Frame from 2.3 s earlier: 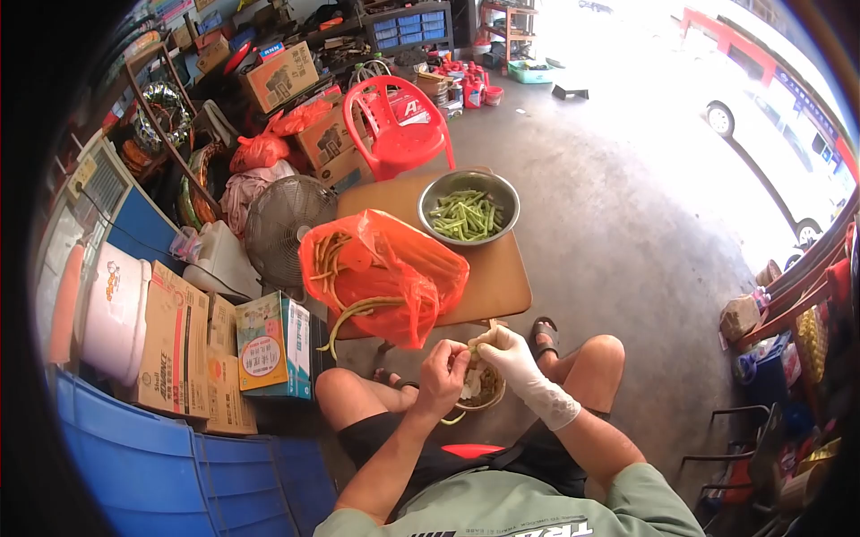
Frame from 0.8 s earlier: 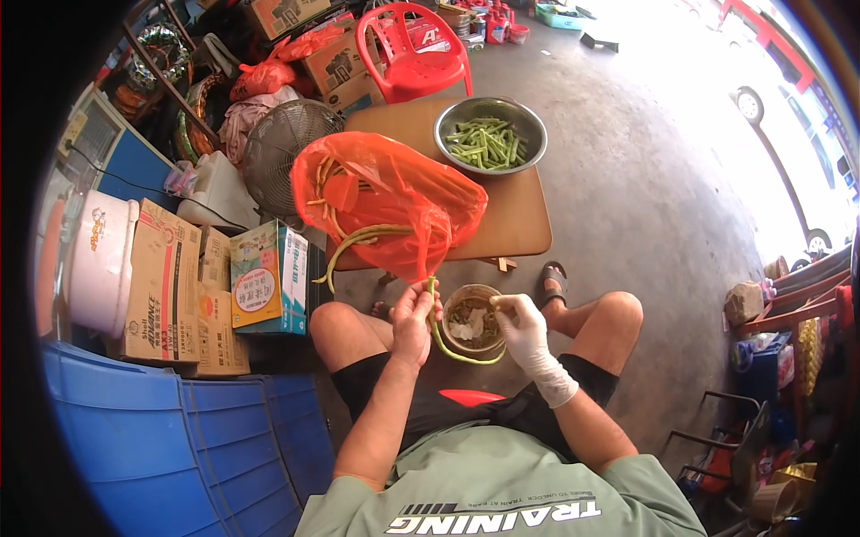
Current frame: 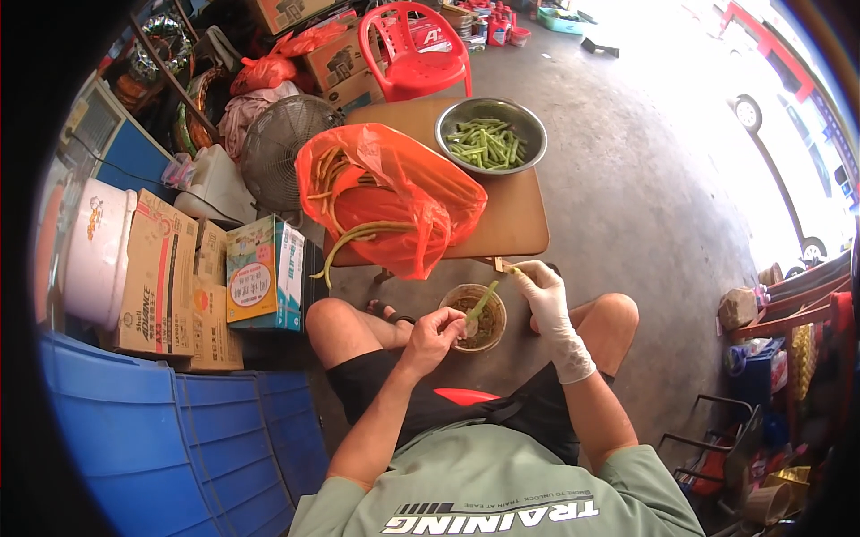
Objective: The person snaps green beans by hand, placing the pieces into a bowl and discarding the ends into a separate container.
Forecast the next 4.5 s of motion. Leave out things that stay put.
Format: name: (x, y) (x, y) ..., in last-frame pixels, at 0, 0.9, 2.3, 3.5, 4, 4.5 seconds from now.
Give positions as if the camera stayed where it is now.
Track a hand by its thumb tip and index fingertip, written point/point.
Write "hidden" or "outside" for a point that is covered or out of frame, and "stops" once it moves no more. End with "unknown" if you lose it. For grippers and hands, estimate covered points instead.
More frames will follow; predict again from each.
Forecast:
long green bean: (476, 309) (422, 326) (464, 319) (472, 311) (474, 323) (475, 337)
left hand: (462, 321)/(466, 323) (475, 322)/(473, 319) (463, 328)/(458, 324) (468, 314)/(467, 319) (467, 327)/(470, 331) (472, 344)/(466, 349)
right hand: (517, 273)/(512, 271) (500, 317)/(498, 313) (501, 308)/(502, 306) (493, 297)/(491, 292) (504, 284)/(498, 286) (486, 349)/(488, 347)

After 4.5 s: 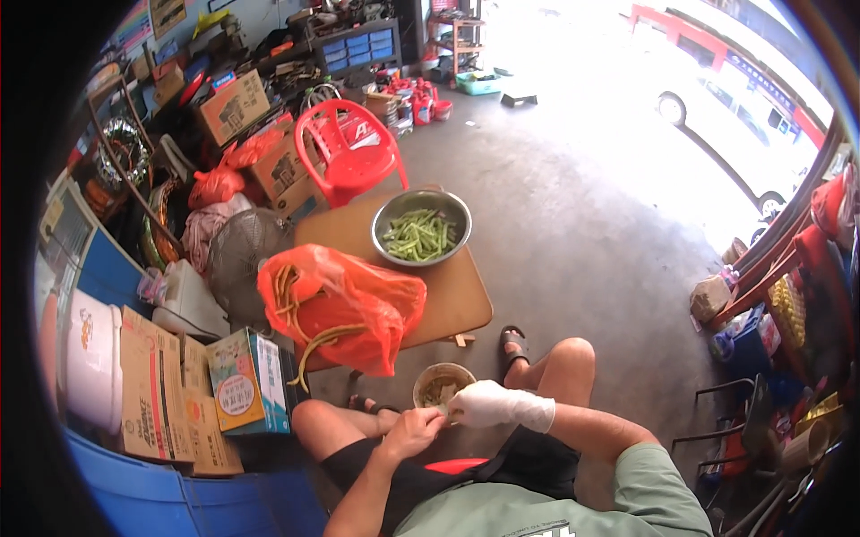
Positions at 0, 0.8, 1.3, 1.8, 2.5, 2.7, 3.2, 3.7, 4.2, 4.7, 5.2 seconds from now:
long green bean: (446, 409) (441, 395) (441, 399) (438, 399) (425, 423) (423, 408) (427, 407) (432, 427) (438, 417) (422, 409) (431, 427)
left hand: (444, 416)/(441, 422) (437, 398)/(438, 388) (432, 405)/(439, 404) (435, 402)/(445, 403) (419, 402)/(432, 402) (419, 404)/(431, 400) (430, 402)/(428, 400) (436, 409)/(443, 412) (436, 401)/(438, 404) (412, 387)/(416, 386) (439, 418)/(441, 417)
right hand: (458, 418)/(461, 416) (443, 388)/(442, 389) (458, 384)/(451, 376) (450, 390)/(443, 390) (450, 229)/(444, 228) (433, 206)/(433, 204) (429, 342)/(423, 345) (455, 402)/(450, 399) (442, 396)/(444, 397) (438, 402)/(434, 413) (446, 416)/(450, 414)

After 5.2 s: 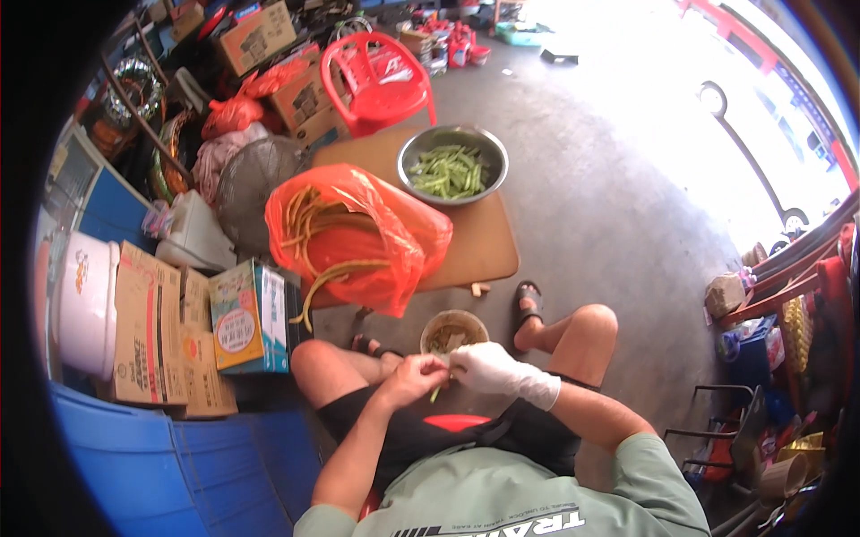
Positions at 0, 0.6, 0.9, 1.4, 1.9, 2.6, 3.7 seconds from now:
long green bean: (438, 381) (442, 364) (413, 355) (441, 352) hidden hidden hidden
handful of snapped bean pieces: hidden hidden hidden hidden hidden (454, 172) (479, 143)
left hand: (448, 373)/(449, 371) (438, 342)/(439, 346) (398, 338)/(398, 338) (441, 349)/(440, 344) (444, 365)/(446, 360) (464, 373)/(466, 368) (467, 376)/(469, 372)
right hand: (456, 372)/(460, 369) (451, 350)/(452, 347) (461, 344)/(463, 340) (443, 363)/(437, 363) (479, 177)/(474, 180) (455, 197)/(451, 153) (471, 150)/(461, 141)

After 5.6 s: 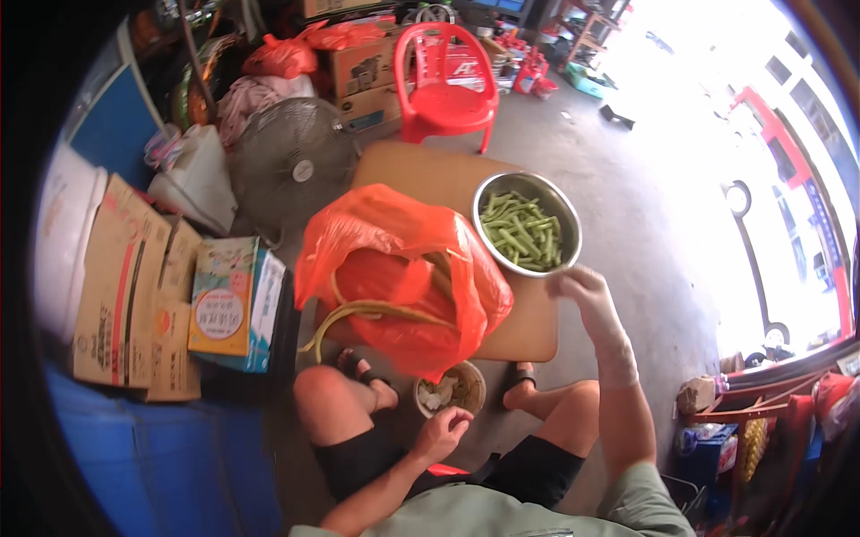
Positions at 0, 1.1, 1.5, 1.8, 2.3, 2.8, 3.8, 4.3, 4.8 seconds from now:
long green bean: hidden hidden hidden hidden (367, 304) (419, 415) (479, 413) (444, 428) (441, 458)
left hand: (467, 422)/(469, 418) (466, 289)/(470, 268) (409, 293)/(407, 284) (414, 312)/(410, 304) (376, 307)/(380, 296) (454, 424)/(460, 416) (484, 383)/(483, 392) (445, 379)/(449, 379) (471, 405)/(470, 387)
right hand: (563, 282)/(551, 281) (516, 384)/(503, 381) (514, 380)/(503, 380) (513, 378)/(501, 378) (514, 381)/(503, 381) (486, 409)/(476, 401) (497, 390)/(503, 387) (491, 416)/(495, 411) (488, 400)/(480, 395)

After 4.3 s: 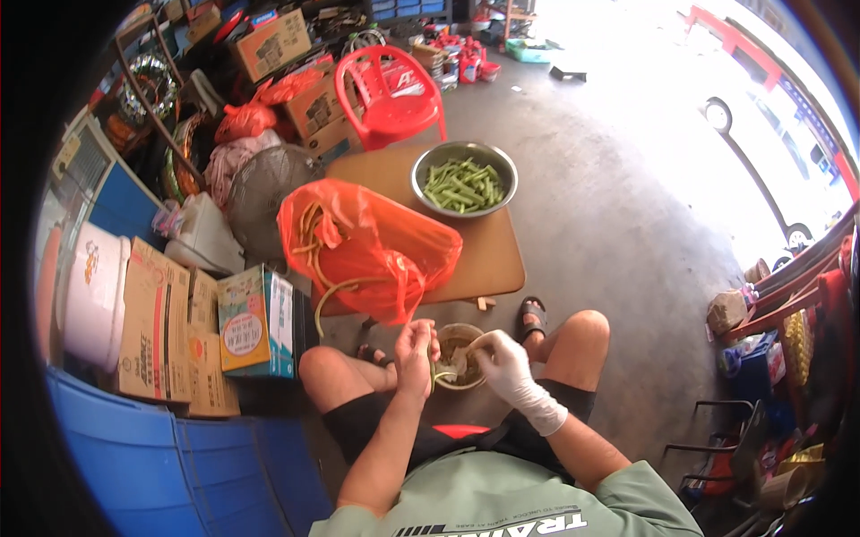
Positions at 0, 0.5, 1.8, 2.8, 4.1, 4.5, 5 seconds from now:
long green bean: (437, 372) (439, 401) (418, 373) (446, 358) (423, 371) (439, 378) (448, 367)
left hand: (425, 325)/(431, 325) (454, 344)/(451, 328) (427, 369)/(430, 365) (440, 367)/(441, 369) (414, 382)/(422, 387) (430, 382)/(436, 377) (441, 366)/(439, 361)
right hand: (477, 352)/(479, 346) (467, 335)/(461, 333) (507, 306)/(503, 307) (469, 339)/(466, 336) (508, 312)/(502, 314) (445, 374)/(445, 371) (448, 367)/(451, 363)

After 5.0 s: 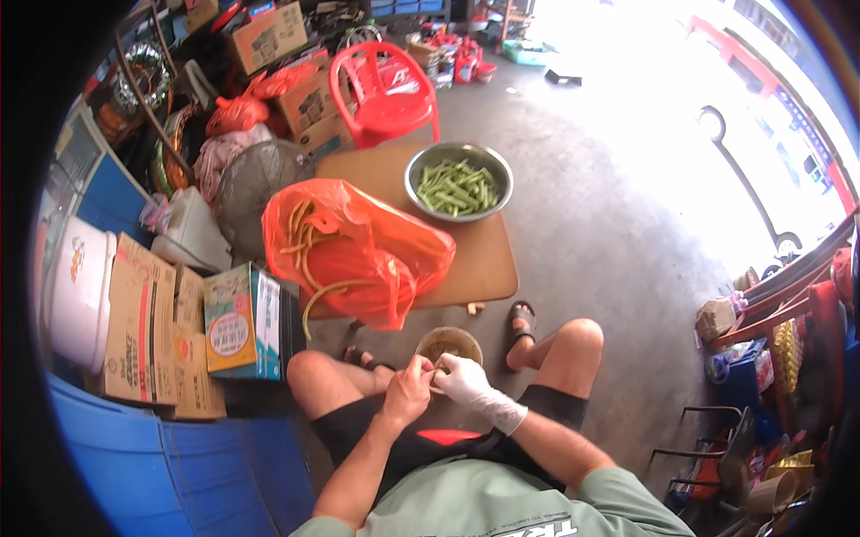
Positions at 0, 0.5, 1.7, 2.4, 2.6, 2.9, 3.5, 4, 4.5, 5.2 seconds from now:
long green bean: (437, 372) (424, 371) (441, 389) (436, 380) (420, 369) (431, 370) hidden hidden hidden hidden
left hand: (430, 371)/(428, 366) (413, 348)/(416, 339) (438, 395)/(436, 392) (426, 359)/(428, 362) (402, 354)/(406, 352) (416, 358)/(421, 355) (424, 372)/(426, 365) (375, 319)/(377, 314) (370, 287)/(369, 275) (310, 304)/(311, 293)
right hand: (437, 372)/(440, 368) (458, 357)/(452, 353) (444, 399)/(446, 389) (443, 371)/(443, 372) (454, 362)/(456, 358) (445, 364)/(442, 360) (476, 218)/(470, 220) (466, 186)/(462, 179) (469, 356)/(458, 356) (460, 349)/(449, 346)

